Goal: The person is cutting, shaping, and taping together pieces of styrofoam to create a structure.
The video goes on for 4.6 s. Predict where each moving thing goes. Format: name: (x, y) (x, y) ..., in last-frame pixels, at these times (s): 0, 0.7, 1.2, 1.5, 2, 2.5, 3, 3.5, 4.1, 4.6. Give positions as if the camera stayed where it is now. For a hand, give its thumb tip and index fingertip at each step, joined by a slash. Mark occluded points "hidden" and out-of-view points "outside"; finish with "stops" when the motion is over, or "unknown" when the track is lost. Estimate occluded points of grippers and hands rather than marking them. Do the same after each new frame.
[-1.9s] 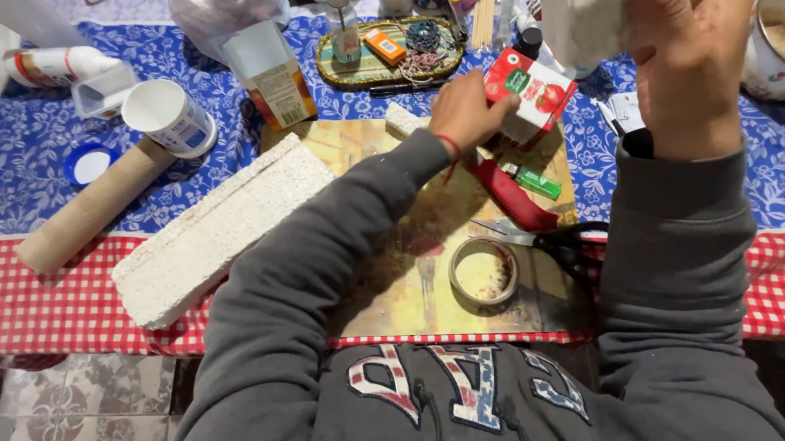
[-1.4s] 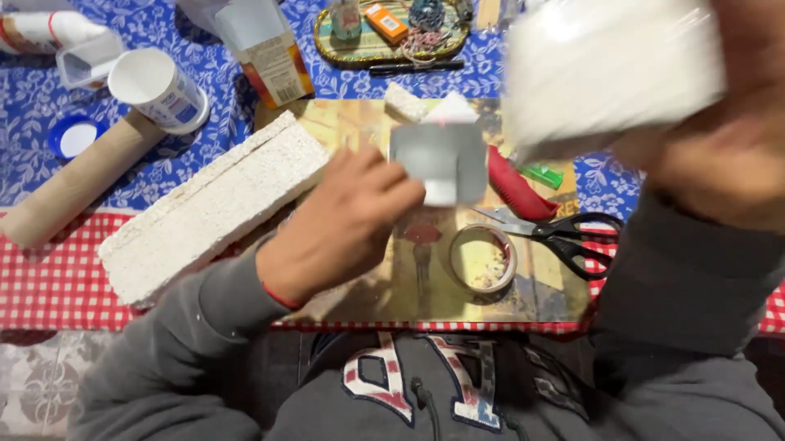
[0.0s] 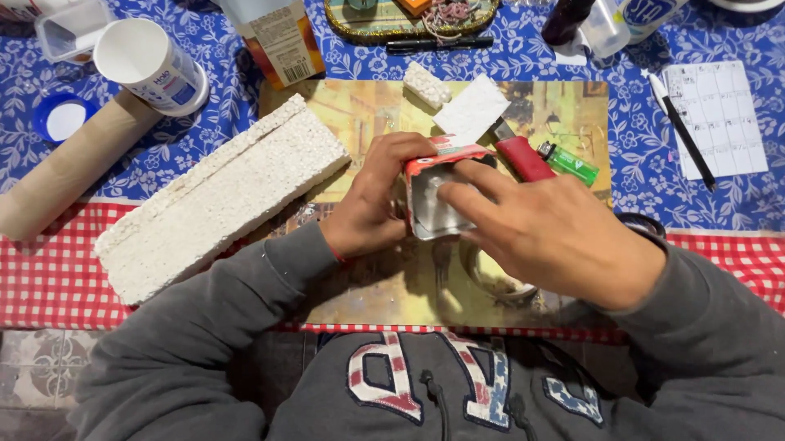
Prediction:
taped styrofoam cube: (439, 198) (436, 191) (435, 190) (435, 195) (439, 185) (445, 182) (438, 186) stops
left hand: (425, 217)/(432, 150) (435, 213)/(429, 141) (421, 204)/(426, 142) (419, 202)/(426, 143) (429, 203)/(417, 141) (416, 206)/(424, 142) (417, 198)/(426, 142) (428, 203)/(426, 144) (418, 201)/(428, 142) (426, 200)/(424, 142)
right hand: (470, 241)/(447, 191) (476, 215)/(445, 165) (488, 226)/(417, 187) (491, 232)/(430, 181) (506, 269)/(438, 208) (451, 268)/(422, 199) (449, 265)/(409, 202) (448, 266)/(411, 201) (445, 260)/(416, 208) (479, 274)/(426, 211)

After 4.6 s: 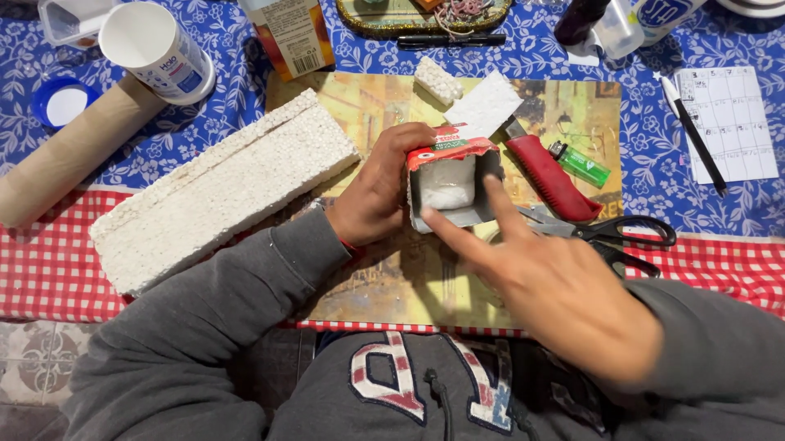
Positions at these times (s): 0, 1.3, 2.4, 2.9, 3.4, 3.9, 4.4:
right hand: (485, 274)/(433, 210) (508, 227)/(446, 179) (513, 231)/(443, 181) (528, 276)/(478, 212) (467, 263)/(436, 197) (453, 255)/(428, 196) (466, 247)/(434, 199)

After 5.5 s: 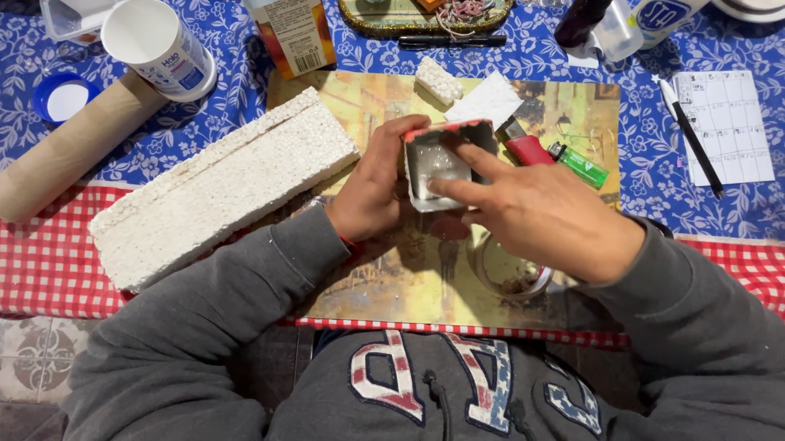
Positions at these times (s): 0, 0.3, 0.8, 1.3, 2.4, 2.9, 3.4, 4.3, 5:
taped styrofoam cube: (439, 170) (436, 151) (443, 156) (447, 154) (448, 171) (449, 173) (446, 175) (446, 182) (447, 191)
red tomato puree carton: (449, 165) (443, 138) (452, 147) (456, 150) (460, 167) (460, 169) (457, 170) (454, 175) (460, 179)
left hand: (440, 202)/(425, 118) (436, 191)/(414, 96) (442, 198)/(428, 117) (434, 197)/(431, 119) (426, 193)/(425, 119) (418, 192)/(431, 125) (427, 189)/(428, 125) (421, 191)/(430, 130) (406, 199)/(429, 137)
right hand: (480, 221)/(431, 181) (457, 199)/(435, 166) (468, 195)/(448, 157) (459, 221)/(416, 184) (476, 238)/(435, 177) (479, 234)/(446, 174) (481, 232)/(441, 175) (482, 252)/(478, 180) (472, 262)/(483, 203)

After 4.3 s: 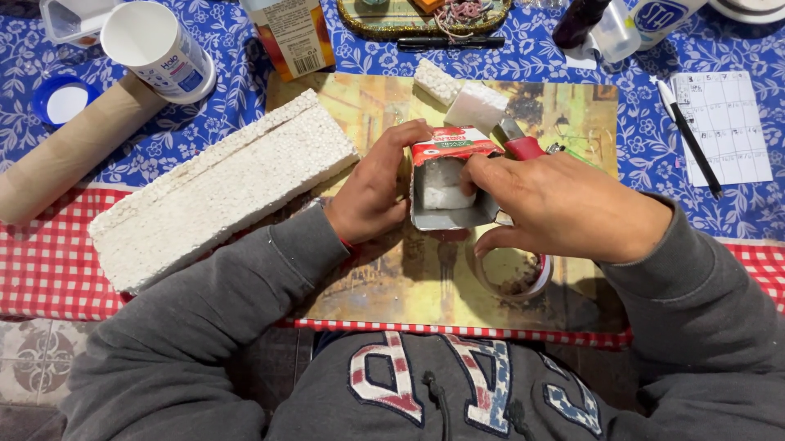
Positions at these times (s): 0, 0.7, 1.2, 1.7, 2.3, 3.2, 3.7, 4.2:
taped styrofoam cube: (446, 185) (447, 193) (442, 187) (449, 183) (447, 180) (457, 191) (456, 187) (460, 200)
red tomato puree carton: (454, 178) (460, 182) (456, 180) (459, 180) (456, 176) (463, 185) (464, 183) (464, 190)
left hand: (422, 193)/(430, 133) (406, 202)/(429, 140) (428, 194)/(426, 136) (421, 194)/(427, 137) (434, 198)/(429, 133) (413, 208)/(432, 144) (434, 213)/(433, 144) (444, 238)/(449, 152)
right hand: (482, 255)/(478, 183) (472, 265)/(483, 205) (455, 268)/(463, 199) (461, 270)/(451, 213) (462, 266)/(439, 204) (519, 263)/(499, 212) (527, 244)/(534, 209) (555, 190)/(548, 168)

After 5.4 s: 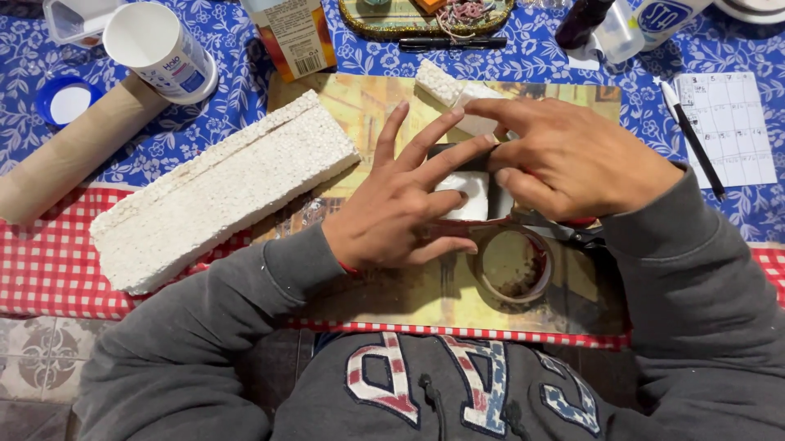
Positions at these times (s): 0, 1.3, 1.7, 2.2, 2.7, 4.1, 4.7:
taped styrofoam cube: (462, 196) hidden hidden (419, 123) (431, 169) (513, 128) (625, 58)
red tomato puree carton: (471, 184) (417, 116) (411, 89) (414, 119) (436, 169) (438, 138) hidden
left hand: (469, 249)/(449, 210) (453, 198)/(446, 170) (424, 168)/(421, 154) (417, 162)/(389, 119) (450, 229)/(401, 139) (449, 193)/(417, 114) (231, 40)/outside
right hand: (510, 173)/(491, 158) (552, 125)/(544, 123) (528, 127)/(529, 120) (463, 181)/(453, 81) (457, 195)/(439, 102) (524, 178)/(569, 84) (617, 113)/(683, 8)

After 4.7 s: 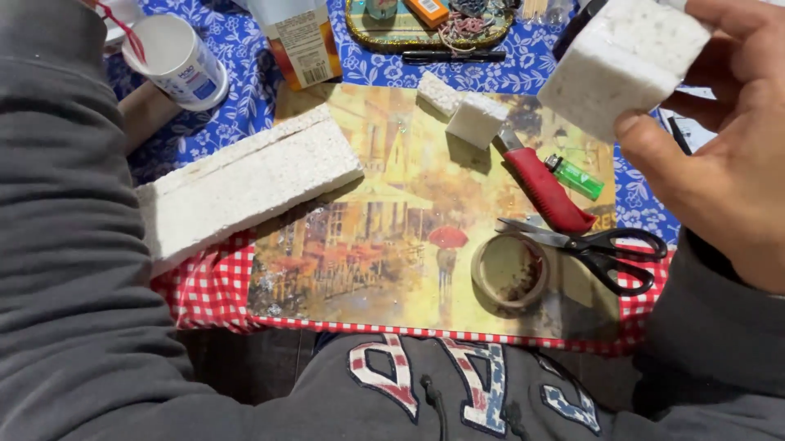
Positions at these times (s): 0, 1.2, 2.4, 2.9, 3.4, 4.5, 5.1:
taped styrofoam cube: (623, 67) (495, 138) (432, 183) (374, 125) (373, 92) stops
long styrofoam slab: (239, 190) (313, 180) (347, 186) stops
thin flat styrofoam piece: (476, 120) (476, 120) (476, 120) (478, 121) (442, 188) (439, 190) (524, 115)
left hand: (247, 52)/outside (384, 217)/(373, 112) (414, 222)/(427, 144) (398, 164)/(342, 82) (393, 160)/(348, 86) (434, 234)/(419, 147) (372, 153)/(342, 70)
right hand: (617, 120)/(678, 21) (520, 196)/(519, 92) (460, 215)/(437, 149) (486, 132)/(492, 79) (453, 169)/(438, 155) (456, 170)/(447, 151) (528, 150)/(540, 75)

